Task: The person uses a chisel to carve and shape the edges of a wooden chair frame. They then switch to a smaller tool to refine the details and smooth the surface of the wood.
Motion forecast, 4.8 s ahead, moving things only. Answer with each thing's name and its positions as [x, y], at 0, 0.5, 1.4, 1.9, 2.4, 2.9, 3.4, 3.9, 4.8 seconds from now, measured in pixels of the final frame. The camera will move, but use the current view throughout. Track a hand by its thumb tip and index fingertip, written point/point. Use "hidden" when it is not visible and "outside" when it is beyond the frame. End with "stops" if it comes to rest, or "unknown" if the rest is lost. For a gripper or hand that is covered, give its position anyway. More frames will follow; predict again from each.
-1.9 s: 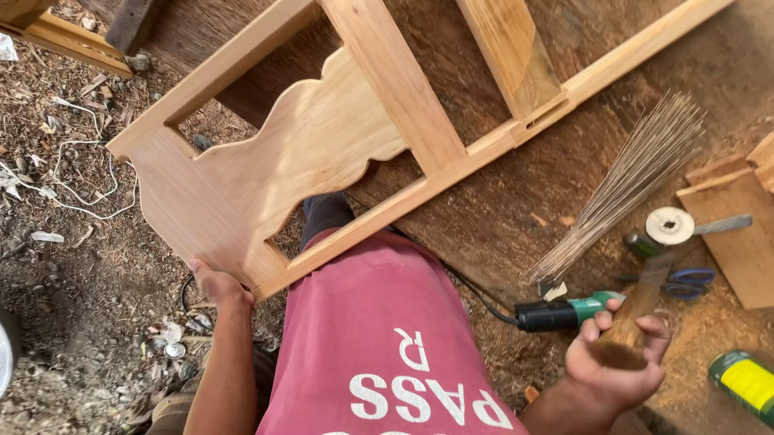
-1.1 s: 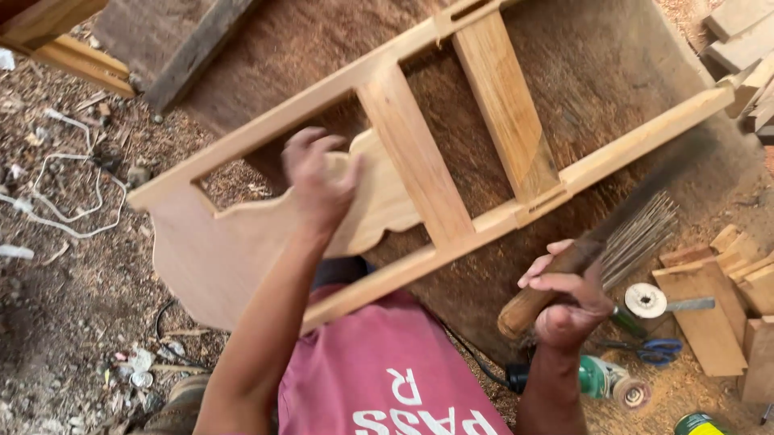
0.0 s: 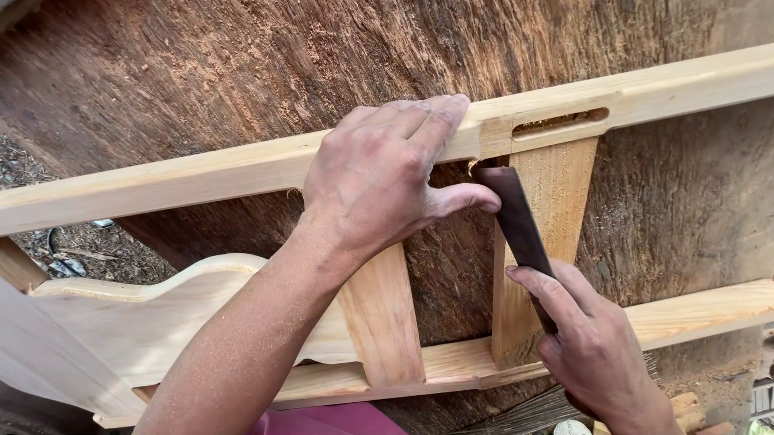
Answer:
wooden chair back frame: [381, 296] [380, 296] [376, 291] [373, 294] [374, 295] [374, 295] [376, 296] [380, 306] [380, 330]
wide chisel with wooden handle: [538, 278] [539, 271] [552, 272] [557, 272] [561, 270] [572, 265] [597, 257] [604, 360] outside
left hand: [496, 206]/[459, 105] [489, 194]/[459, 103] [490, 193]/[457, 103] [488, 191]/[454, 104] [487, 192]/[454, 106] [486, 191]/[453, 108] [485, 205]/[455, 105] [463, 171]/[467, 167] [403, 287]/[353, 225]
right hand: [563, 335]/[518, 272] [570, 331]/[516, 263] [603, 351]/[523, 274] [611, 352]/[527, 273] [617, 346]/[532, 273] [636, 328]/[543, 264] [661, 278]/[563, 255] [612, 412]/[581, 354] outside

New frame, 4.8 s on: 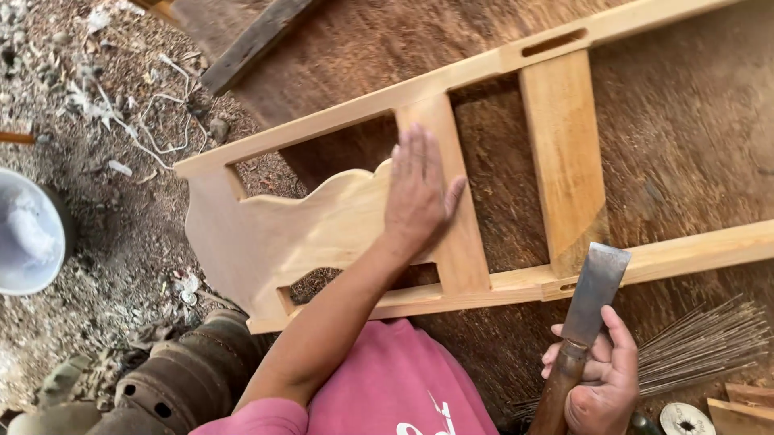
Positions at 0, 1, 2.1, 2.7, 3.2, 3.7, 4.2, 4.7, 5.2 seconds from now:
wooden chair back frame: [450, 211] [390, 155] [420, 136] [406, 166] [402, 161] [378, 150] [397, 164] [397, 161] [401, 157]
wide chisel with wooden handle: [574, 344] [420, 238] [407, 196] [444, 182] [460, 169] [451, 202] [425, 192] [437, 185] [443, 169]
left hand: [465, 178]/[429, 132] [356, 77]/[367, 83] [377, 106]/[375, 103] [373, 106]/[374, 103] [367, 107]/[366, 107] [353, 72]/[350, 85] [402, 135]/[374, 91] [404, 131]/[368, 97] [402, 131]/[366, 99]
right hand: [553, 359]/[607, 312] [432, 272]/[430, 192] [422, 221]/[413, 134] [465, 199]/[425, 125] [495, 194]/[431, 123] [470, 221]/[444, 132] [445, 207]/[419, 126] [459, 190]/[425, 121] [478, 190]/[424, 130]

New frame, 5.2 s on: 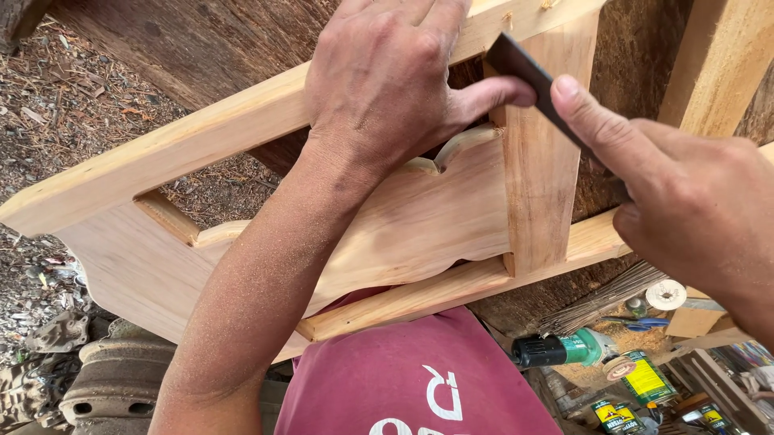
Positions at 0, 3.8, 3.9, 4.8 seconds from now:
wooden chair back frame: [542, 151] hidden hidden [543, 190]
wide chisel with wooden handle: [599, 157] [620, 262] [639, 304] [584, 420]
right hand: [659, 189]/[568, 87] [644, 281]/[642, 177] [653, 322]/[694, 233] outside/[620, 361]

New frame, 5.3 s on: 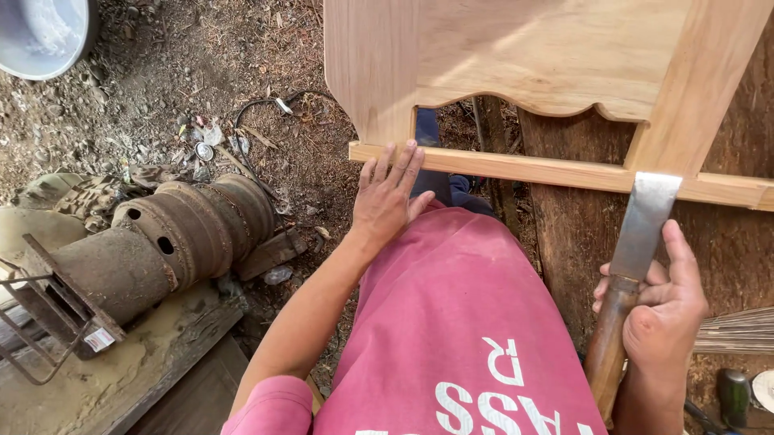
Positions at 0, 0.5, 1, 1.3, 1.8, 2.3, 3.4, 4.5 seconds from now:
wooden chair back frame: [708, 66] [707, 57] [692, 49] [692, 49] [650, 149] [550, 121] [565, 161] [539, 168]
wide chisel with wooden handle: [623, 288] [541, 254] [479, 241] [500, 216] [517, 112] [501, 139] [490, 152] [458, 111]
left hand: [432, 192]/[421, 149] [428, 174]/[420, 131] [419, 150]/[433, 123] [429, 142]/[436, 153] [440, 110]/[441, 114] [433, 118]/[444, 117] [431, 120]/[437, 123] [436, 114]/[431, 109]
right hand: [622, 286]/[670, 223] [548, 237]/[580, 193] [479, 260]/[489, 179] [506, 218]/[476, 180] [498, 133]/[519, 96] [476, 144]/[505, 125] [459, 154]/[491, 139] unknown

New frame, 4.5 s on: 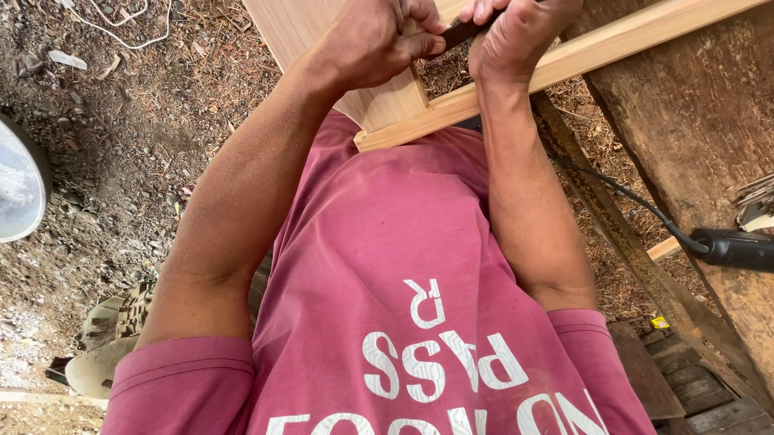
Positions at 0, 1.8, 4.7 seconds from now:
wooden chair back frame: [605, 42] [601, 45] [595, 57]
wide chisel with wooden handle: [472, 27] [442, 19] [429, 37]
left hand: [444, 47]/[436, 44] [437, 32]/[438, 40] [418, 61]/[413, 60]

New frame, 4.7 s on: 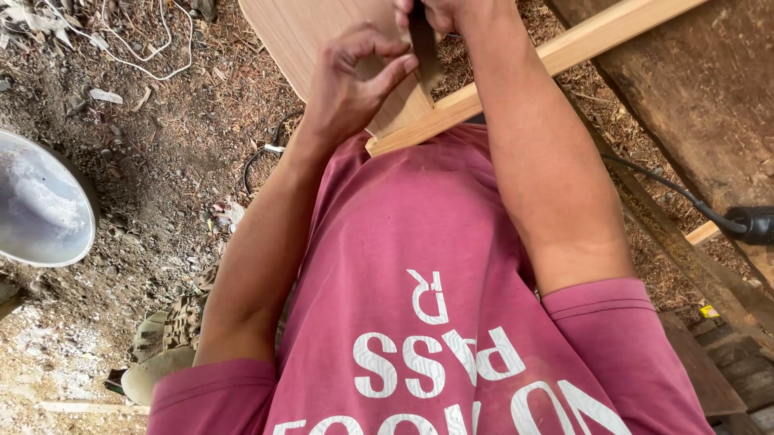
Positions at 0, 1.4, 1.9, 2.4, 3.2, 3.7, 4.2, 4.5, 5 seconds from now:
wooden chair back frame: [593, 36] outside outside outside outside outside outside stops
wide chisel with wooden handle: [422, 36] [622, 48] outside outside outside stops
small flat grey sanding file: hidden outside outside outside outside hidden [561, 58] [436, 84] [371, 130]
left hand: [414, 60]/[409, 60] [505, 131]/[514, 107] [561, 90]/[554, 45] [618, 42]/outside [613, 53]/outside [520, 83]/[495, 44] [515, 70]/[508, 31] [416, 77]/[407, 46] [374, 111]/[378, 87]
right hand: outside/[419, 3] outside outside outside outside outside [644, 164]/[622, 115] [445, 108]/[430, 85] [434, 176]/[389, 134]

